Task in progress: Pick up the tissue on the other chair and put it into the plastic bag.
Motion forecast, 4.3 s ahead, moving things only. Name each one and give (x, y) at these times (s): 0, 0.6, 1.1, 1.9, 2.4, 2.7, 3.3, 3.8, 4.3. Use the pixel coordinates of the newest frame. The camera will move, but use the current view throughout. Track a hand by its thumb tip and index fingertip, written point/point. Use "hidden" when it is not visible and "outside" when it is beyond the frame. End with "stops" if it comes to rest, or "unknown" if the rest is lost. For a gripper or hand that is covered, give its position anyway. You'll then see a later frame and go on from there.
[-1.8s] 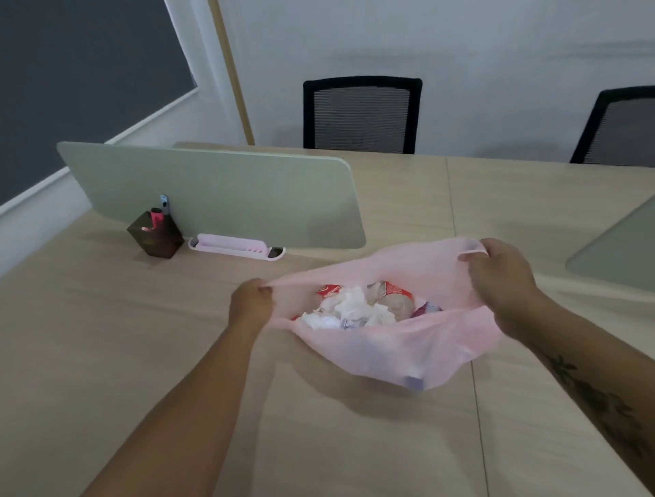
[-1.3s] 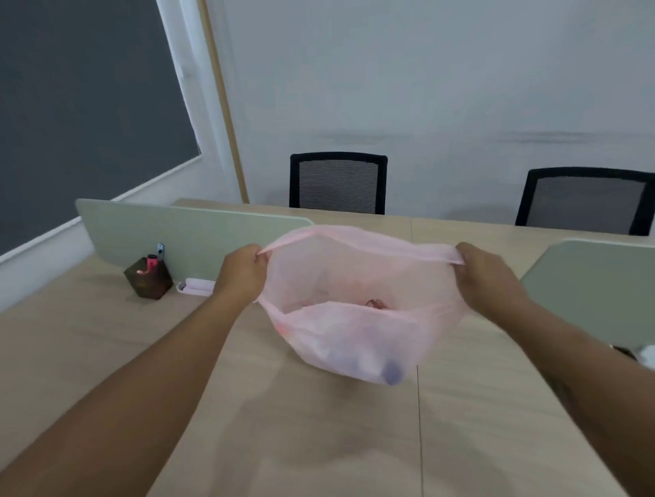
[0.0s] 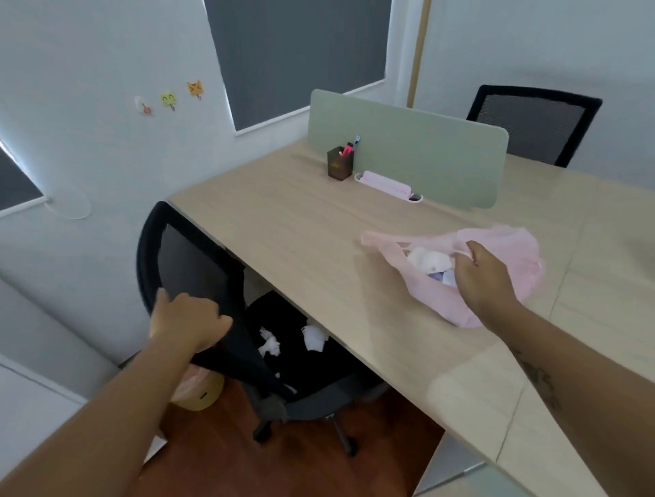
pink plastic bag: (461, 272) (433, 304) (433, 293) (377, 277) (376, 280) (370, 277) (371, 273) (430, 287) (468, 281)
black mesh office chair: (241, 328) (223, 340) (215, 337) stops
bunch of crumpled white tissues: (312, 336) (312, 336) (312, 336) (316, 347) (279, 351) (263, 372) (270, 375) (275, 344) (410, 278)
left hand: (224, 312)/(212, 329) (170, 323)/(160, 309) (280, 365)/(263, 336) (305, 358)/(310, 350) (270, 365)/(271, 360) (270, 388)/(258, 377) (265, 386)/(263, 384) (268, 359)/(266, 360) (399, 282)/(401, 284)
right hand: (465, 255)/(459, 258) (440, 251)/(433, 284) (394, 278)/(389, 299) (366, 303)/(370, 315) (366, 302)/(369, 312) (367, 304)/(368, 312) (367, 307)/(370, 315) (390, 295)/(388, 294) (481, 265)/(476, 277)

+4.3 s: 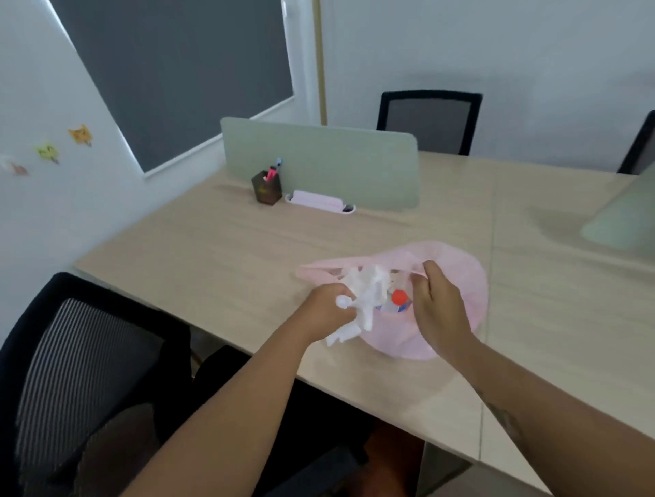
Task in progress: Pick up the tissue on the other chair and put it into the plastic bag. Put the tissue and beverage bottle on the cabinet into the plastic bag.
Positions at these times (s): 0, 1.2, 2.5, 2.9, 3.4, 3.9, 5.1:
pink plastic bag: (414, 295) (416, 221) (369, 281) (373, 282) (371, 274) (337, 210) hidden
black mesh office chair: (164, 410) (164, 410) (197, 427) (230, 400) (250, 393) (203, 353) hidden
bunch of crumpled white tissues: (360, 299) (388, 236) hidden hidden hidden hidden hidden
left hand: (350, 308)/(353, 310) (331, 184)/(334, 193) (93, 459)/(25, 437) (199, 407)/(126, 398) (259, 323)/(201, 307) (214, 196)/(215, 211) unknown
right hand: (422, 276)/(421, 290) (526, 169)/(525, 187) (347, 167)/(350, 183) (356, 168)/(359, 185) (375, 160)/(371, 175) (419, 66)/(418, 87) unknown

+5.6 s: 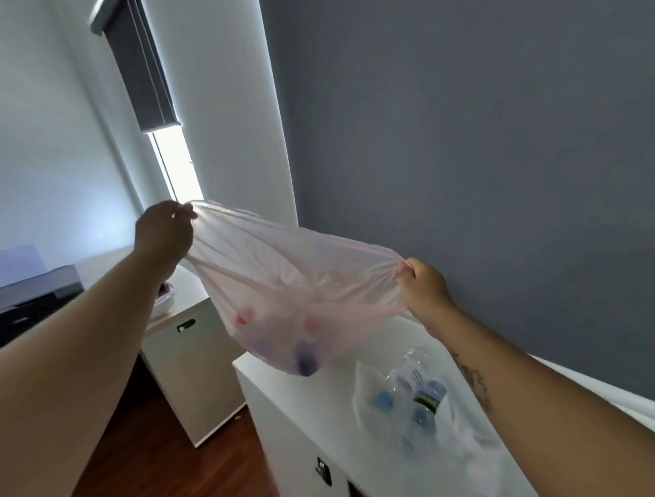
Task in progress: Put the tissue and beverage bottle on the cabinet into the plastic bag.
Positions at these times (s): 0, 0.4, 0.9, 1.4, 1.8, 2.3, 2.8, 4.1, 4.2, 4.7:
pink plastic bag: (292, 292) (318, 298) (323, 303) (321, 321) (325, 319) (310, 317) (311, 319) (317, 324) (313, 323) (319, 334)
crumpled white tissue: (473, 441) (473, 441) (473, 441) (457, 446) (461, 356) (323, 268) (337, 304) stops
plastic bottle with green label: (423, 415) (423, 415) (423, 415) (423, 415) (423, 415) (423, 415) (423, 415) (367, 295) (343, 273) hidden
plastic bottle with white label: (402, 381) (402, 381) (402, 381) (402, 381) (402, 381) (402, 381) (402, 381) (402, 381) (402, 381) (410, 336)
left hand: (186, 208)/(199, 218) (258, 229)/(256, 243) (294, 224)/(294, 235) (328, 253)/(329, 263) (324, 252)/(318, 256) (286, 244)/(280, 248) (292, 246)/(287, 256) (291, 251)/(287, 264) (283, 250)/(280, 264) (293, 268)/(290, 282)
right hand: (406, 264)/(400, 282) (400, 259)/(390, 265) (407, 324)/(422, 295) (443, 446)/(454, 401) (465, 349)/(465, 341) (322, 288)/(329, 268) (342, 285)/(338, 284) (370, 269)/(382, 270) (349, 249)/(365, 255) (397, 338)/(410, 327)

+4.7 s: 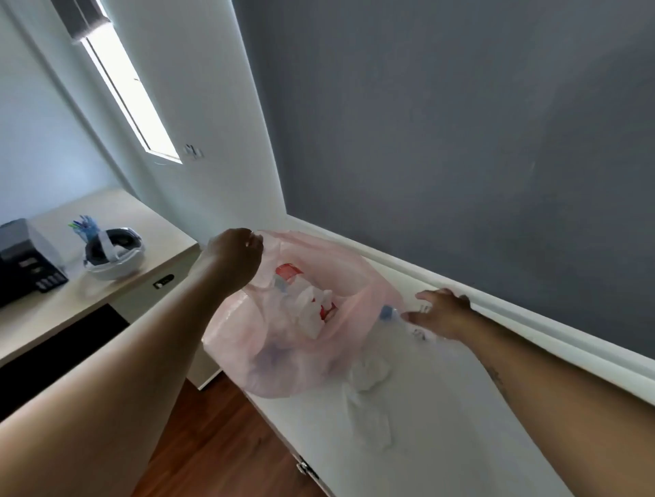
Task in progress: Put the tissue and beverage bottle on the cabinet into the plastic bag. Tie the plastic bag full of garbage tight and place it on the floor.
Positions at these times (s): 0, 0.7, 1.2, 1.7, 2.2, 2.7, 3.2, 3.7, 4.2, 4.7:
pink plastic bag: (297, 318) (279, 317) (281, 312) (300, 308) (301, 319) (292, 321) (401, 270) (468, 320) (510, 384) (504, 381)
plastic bottle with white label: (420, 320) (279, 259) (273, 263) (273, 263) (273, 263) hidden hidden hidden hidden hidden
thin crumpled white tissue: (368, 402) (368, 402) (368, 402) (371, 408) (310, 316) (303, 302) hidden hidden hidden hidden
left hand: (254, 231)/(254, 249) (238, 207)/(240, 225) (222, 214)/(225, 233) (257, 229)/(260, 244) (240, 233)/(240, 251) (190, 273)/(188, 264) (259, 199)/(265, 196) (356, 158)/(378, 176) (434, 213)/(456, 222) (446, 239)/(432, 248)
right hand: (400, 315)/(418, 296) (268, 268)/(302, 249) (305, 263)/(306, 250) (351, 426)/(355, 360) (307, 310)/(306, 310) (413, 280)/(409, 283) outside/(624, 193) outside outside outside

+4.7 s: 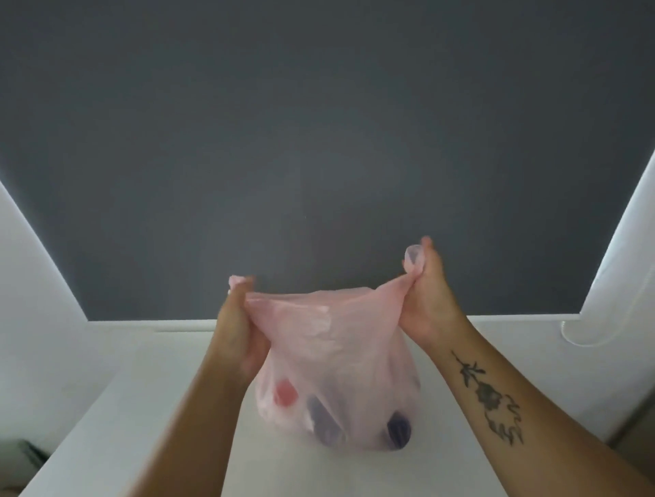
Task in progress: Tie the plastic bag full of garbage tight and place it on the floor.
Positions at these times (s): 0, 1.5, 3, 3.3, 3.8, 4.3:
pink plastic bag: (336, 369) (337, 388) (335, 397) (330, 394) stops
left hand: (264, 283)/(256, 294) (315, 312)/(295, 297) (313, 328)/(326, 327) (296, 305)/(321, 323) (320, 329)/(328, 336) (329, 324)/(341, 330)
right hand: (411, 243)/(393, 250) (372, 310)/(375, 286) (386, 317)/(368, 326) (362, 302)/(349, 307) (370, 319)/(365, 321) (343, 319)/(336, 318)

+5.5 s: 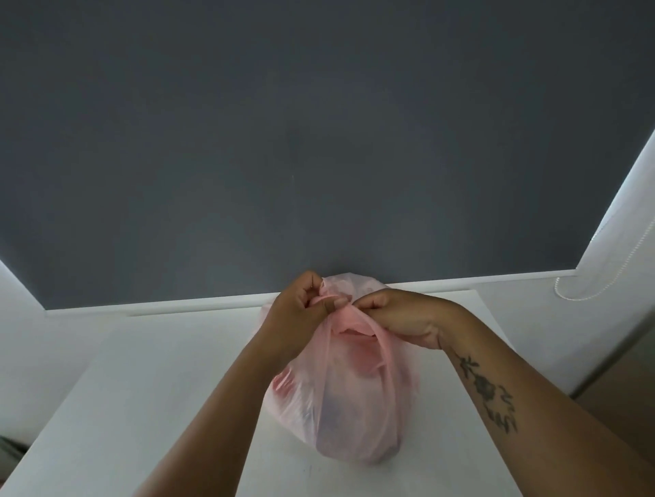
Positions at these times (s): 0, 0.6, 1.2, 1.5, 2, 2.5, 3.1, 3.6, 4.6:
pink plastic bag: (343, 371) (340, 369) (342, 364) (341, 361) (337, 333) (345, 349) (339, 368) (415, 377) outside
left hand: (344, 296)/(322, 303) (335, 284)/(324, 296) (337, 289)/(334, 304) (311, 280)/(319, 294) (247, 277)/(252, 294) (180, 231)/(150, 227) (305, 348)/(289, 307) (382, 360)/(368, 314) outside
right hand: (344, 320)/(334, 326) (343, 314)/(336, 303) (343, 311)/(343, 312) (373, 284)/(365, 290) (411, 283)/(413, 277) (515, 195)/(468, 190) (345, 353)/(379, 308) (449, 343)/(452, 349) outside

